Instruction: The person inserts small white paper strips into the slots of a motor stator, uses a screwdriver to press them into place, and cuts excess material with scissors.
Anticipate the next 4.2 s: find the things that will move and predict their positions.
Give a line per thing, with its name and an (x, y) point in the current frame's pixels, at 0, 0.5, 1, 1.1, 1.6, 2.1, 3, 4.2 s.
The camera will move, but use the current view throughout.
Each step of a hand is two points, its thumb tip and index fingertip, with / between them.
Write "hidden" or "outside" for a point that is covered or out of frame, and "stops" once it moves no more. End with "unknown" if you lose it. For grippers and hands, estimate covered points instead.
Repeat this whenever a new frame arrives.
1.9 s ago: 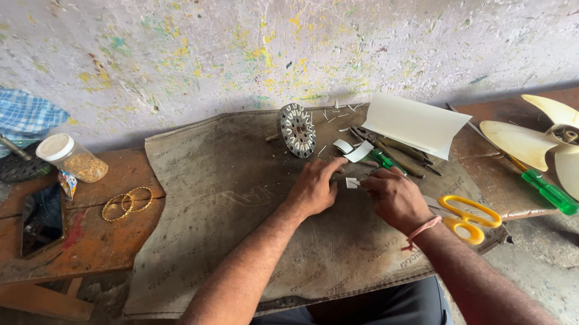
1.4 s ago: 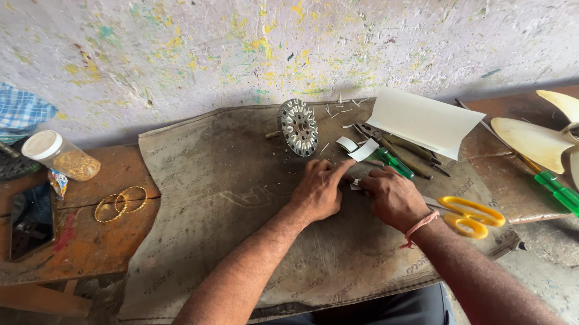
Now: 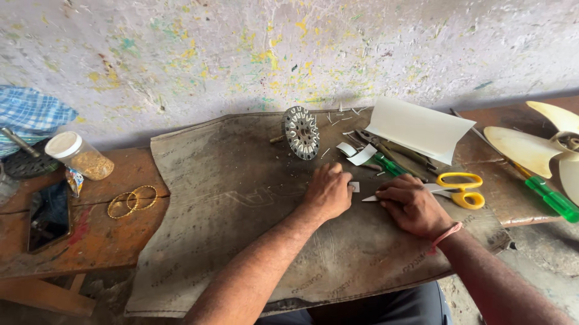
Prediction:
left hand: (350, 188)/(348, 178) (357, 185)/(354, 185) (347, 190)/(344, 183) (346, 191)/(342, 185) (348, 192)/(340, 187) (345, 191)/(340, 188) (340, 194)/(340, 191) (341, 200)/(344, 194)
right hand: (384, 205)/(376, 197) (375, 193)/(377, 180) (358, 192)/(355, 187) (357, 192)/(355, 187) (356, 193)/(352, 188) (357, 194)/(355, 189) (358, 195)/(355, 192) (402, 194)/(384, 190)

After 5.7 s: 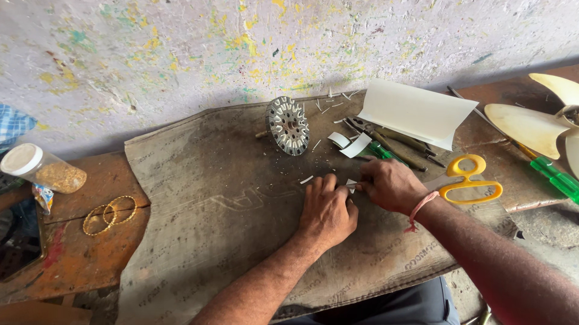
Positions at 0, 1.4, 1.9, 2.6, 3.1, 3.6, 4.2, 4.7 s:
yellow-handled scissors: (443, 182) (441, 205) (444, 204) (437, 180) stops
small white paper piece: (351, 185) (353, 187) (349, 186) (350, 188) (342, 144) (333, 96) (326, 108) (324, 115)
left hand: (349, 205)/(345, 194) (331, 198)/(349, 164) (330, 197)/(341, 172) (341, 190)/(340, 170) (346, 172)/(340, 167) (320, 105)/(320, 94) (321, 111)/(320, 109) (324, 114)/(322, 115)
right hand: (359, 186)/(366, 182) (372, 201)/(352, 186) (373, 204)/(354, 192) (379, 205)/(362, 200) (375, 164)/(374, 162) (339, 99)/(341, 88) (333, 112)/(332, 109) (346, 112)/(346, 108)

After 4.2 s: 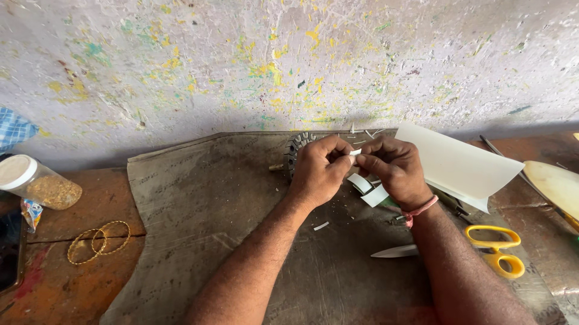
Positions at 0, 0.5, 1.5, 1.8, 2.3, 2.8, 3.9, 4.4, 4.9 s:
yellow-handled scissors: (463, 247) (463, 247) (469, 223) (375, 207) (349, 211) (355, 212) (358, 217) (359, 217) (379, 203)
small white paper piece: (356, 154) (353, 162) (353, 164) (337, 149) (335, 150) (340, 151) hidden hidden (337, 145)
left hand: (350, 157)/(350, 156) (353, 162)/(351, 163) (351, 162)/(351, 166) (335, 148)/(338, 150) (334, 148)/(333, 155) (336, 154)/(337, 159) (340, 159)/(343, 163) (342, 167)/(346, 170) (333, 147)/(339, 141)
right hand: (362, 158)/(362, 156) (379, 164)/(380, 159) (477, 268)/(469, 211) (380, 252)/(370, 200) (356, 261)/(348, 203) (353, 261)/(362, 193) (358, 264)/(361, 197) (357, 261)/(361, 196) (374, 233)/(382, 193)

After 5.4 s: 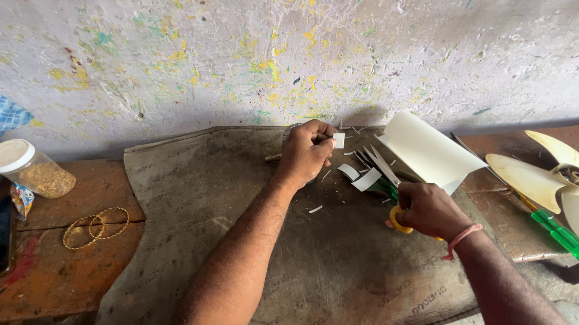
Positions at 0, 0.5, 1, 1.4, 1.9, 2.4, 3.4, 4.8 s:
small white paper piece: (338, 141) (342, 146) (319, 135) (322, 142) (328, 143) (317, 139) (307, 154) hidden
slotted metal motor stator: (291, 137) (291, 137) (291, 137) (291, 137) (291, 137) (291, 137) (291, 137) (315, 152)
left hand: (332, 141)/(333, 136) (336, 144)/(335, 141) (311, 134)/(310, 133) (317, 145)/(313, 142) (321, 145)/(317, 145) (311, 141)/(305, 140) (283, 151)/(281, 113) (313, 184)/(319, 131)
right hand: (395, 216)/(407, 207) (357, 155)/(358, 146) (323, 137)/(326, 134) (327, 145)/(332, 145) (331, 146)/(335, 147) (311, 149)/(316, 136) (307, 161)/(312, 153) (324, 165)/(328, 155)

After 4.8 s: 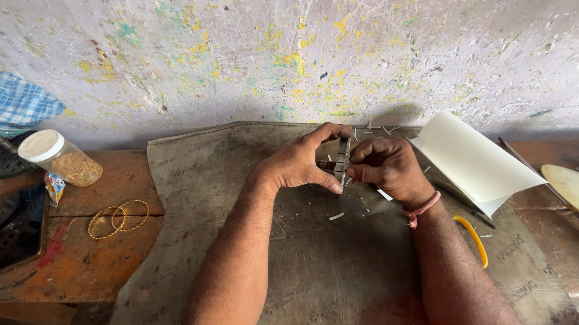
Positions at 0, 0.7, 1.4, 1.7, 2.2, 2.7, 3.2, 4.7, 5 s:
left hand: (338, 195)/(349, 135) (340, 196)/(349, 135) (339, 196)/(349, 135) (341, 196)/(351, 135) (342, 196)/(352, 134) (339, 190)/(351, 130) (339, 184)/(348, 126) stops
right hand: (352, 173)/(357, 163) (351, 168)/(352, 163) (350, 170)/(351, 166) (355, 166)/(355, 161) (355, 166)/(356, 159) (349, 170)/(352, 163) (349, 167)/(350, 158) (354, 162)/(355, 156) (353, 162)/(355, 158)

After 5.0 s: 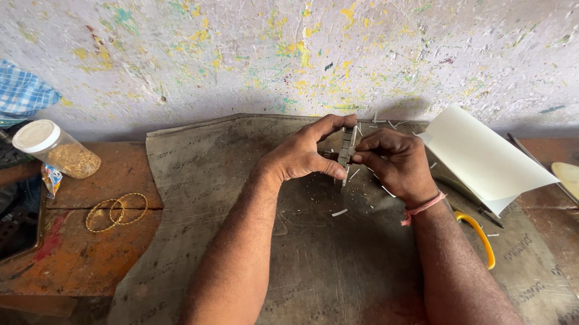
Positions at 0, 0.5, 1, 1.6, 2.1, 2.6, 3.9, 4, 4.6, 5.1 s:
slotted metal motor stator: (346, 152) (348, 152) (350, 152) (354, 152) (359, 149) (359, 150) (357, 148) (358, 147) (356, 148) (352, 156)
left hand: (344, 181)/(354, 120) (343, 182)/(355, 121) (345, 181)/(357, 120) (346, 175)/(352, 114) (354, 172)/(353, 138) (354, 175)/(354, 146) (353, 171)/(350, 147) (353, 171)/(350, 147) (350, 169)/(346, 150) (339, 159)/(339, 141)
right hand: (357, 157)/(359, 153) (355, 158)/(359, 155) (360, 158)/(365, 151) (360, 163)/(361, 135) (367, 158)/(364, 130) (366, 158)/(363, 130) (364, 154)/(362, 126) (365, 154)/(362, 126) (363, 154)/(360, 126) (367, 142)/(360, 124)

